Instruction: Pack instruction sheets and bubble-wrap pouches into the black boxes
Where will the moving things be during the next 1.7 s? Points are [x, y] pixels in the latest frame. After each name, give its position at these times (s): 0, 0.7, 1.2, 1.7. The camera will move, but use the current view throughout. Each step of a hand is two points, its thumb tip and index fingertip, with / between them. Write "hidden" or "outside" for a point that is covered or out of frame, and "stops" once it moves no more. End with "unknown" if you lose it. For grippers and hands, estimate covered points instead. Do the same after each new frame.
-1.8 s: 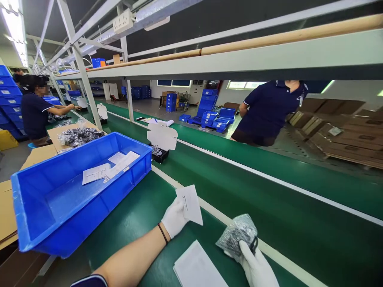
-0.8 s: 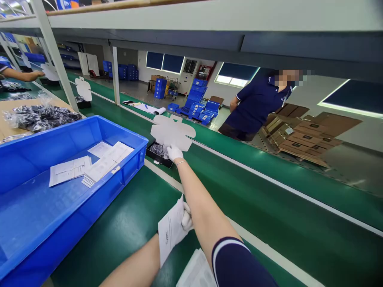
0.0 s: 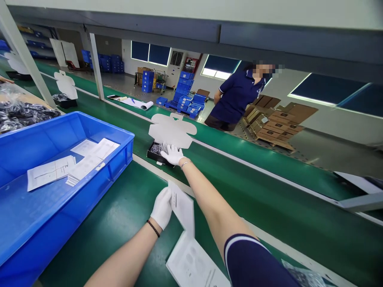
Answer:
white instruction sheet: [183, 207] [179, 143] [190, 150] [190, 150]
white instruction sheet: [195, 265] [195, 265] [195, 265] [205, 269]
bubble-wrap pouch: [166, 150] [188, 162] stops
left hand: [172, 190]/[175, 192] [169, 187]/[166, 182] [174, 191]/[173, 187] [200, 235]/[206, 226]
right hand: [163, 151]/[168, 146] [192, 146]/[188, 144] [194, 239]/[193, 224] [211, 242]/[209, 252]

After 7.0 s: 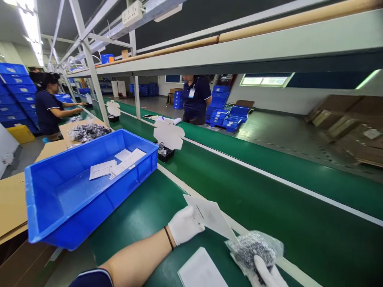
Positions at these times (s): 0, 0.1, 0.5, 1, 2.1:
white instruction sheet: [209, 217] [209, 219] [206, 240] [187, 244] [204, 165]
bubble-wrap pouch: hidden hidden [239, 242] [183, 157] [184, 164]
left hand: [195, 209]/[202, 206] [194, 207]/[200, 207] [192, 216]/[195, 221] [186, 217]/[191, 227] [189, 198]/[190, 194]

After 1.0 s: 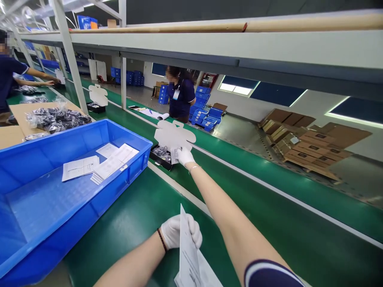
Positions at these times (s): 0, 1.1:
white instruction sheet: [188, 254] [197, 164]
bubble-wrap pouch: [175, 155] [178, 164]
left hand: [186, 224]/[190, 233] [184, 200]/[183, 195]
right hand: [179, 151]/[179, 150] [211, 171]/[207, 169]

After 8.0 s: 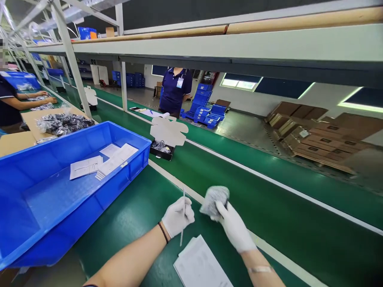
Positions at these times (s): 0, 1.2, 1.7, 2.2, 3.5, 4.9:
white instruction sheet: [183, 217] [179, 206] [184, 205] [206, 198] [231, 172] hidden
white instruction sheet: [202, 265] [202, 265] [202, 265] [202, 265] [202, 265] [222, 263]
bubble-wrap pouch: [215, 202] [175, 167] [188, 158] [199, 165] hidden hidden
left hand: [185, 201]/[188, 203] [189, 205]/[191, 207] [189, 203]/[191, 207] [187, 198]/[188, 198] [188, 200]/[187, 197] [209, 238]/[217, 237]
right hand: [210, 193]/[208, 190] [180, 176]/[180, 170] [193, 159]/[195, 156] [200, 169]/[204, 164] [238, 179]/[239, 172] outside

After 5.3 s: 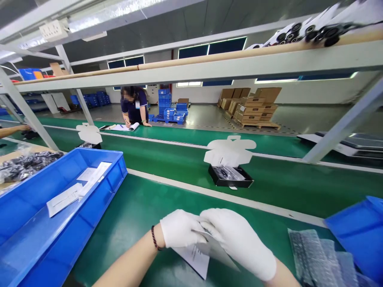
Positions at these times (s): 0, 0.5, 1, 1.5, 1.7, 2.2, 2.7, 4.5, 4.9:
white instruction sheet: [212, 247] [211, 218] [175, 187] [174, 187] [175, 188] [176, 188] [175, 187] [147, 207] [149, 206]
bubble-wrap pouch: [208, 227] [207, 211] [207, 199] [206, 190] [207, 190] [209, 190] [206, 191] [135, 151] [138, 155]
left hand: [210, 242]/[217, 242] [193, 204]/[197, 196] [169, 191]/[173, 188] [170, 192]/[174, 189] [171, 192]/[174, 189] [171, 193]/[174, 190] [171, 194]/[174, 189] [154, 190]/[161, 196] [154, 191]/[162, 195]
right hand: [202, 223]/[202, 228] [194, 206]/[190, 204] unknown

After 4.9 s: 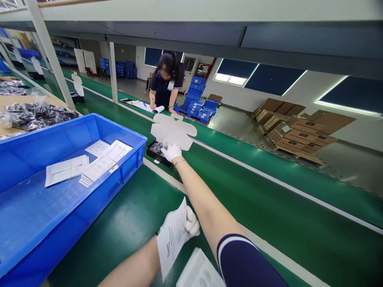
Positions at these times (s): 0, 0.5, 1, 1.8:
white instruction sheet: [172, 238] [192, 200] [189, 145] [207, 158]
white instruction sheet: [200, 272] [200, 272] [200, 272] outside
bubble-wrap pouch: [166, 147] [182, 161] stops
left hand: [180, 211]/[188, 220] [176, 195]/[176, 195] [177, 197]/[171, 188] [185, 204]/[185, 196]
right hand: [162, 149]/[169, 147] [186, 165]/[182, 164] [201, 148]/[199, 146] outside/[224, 285]

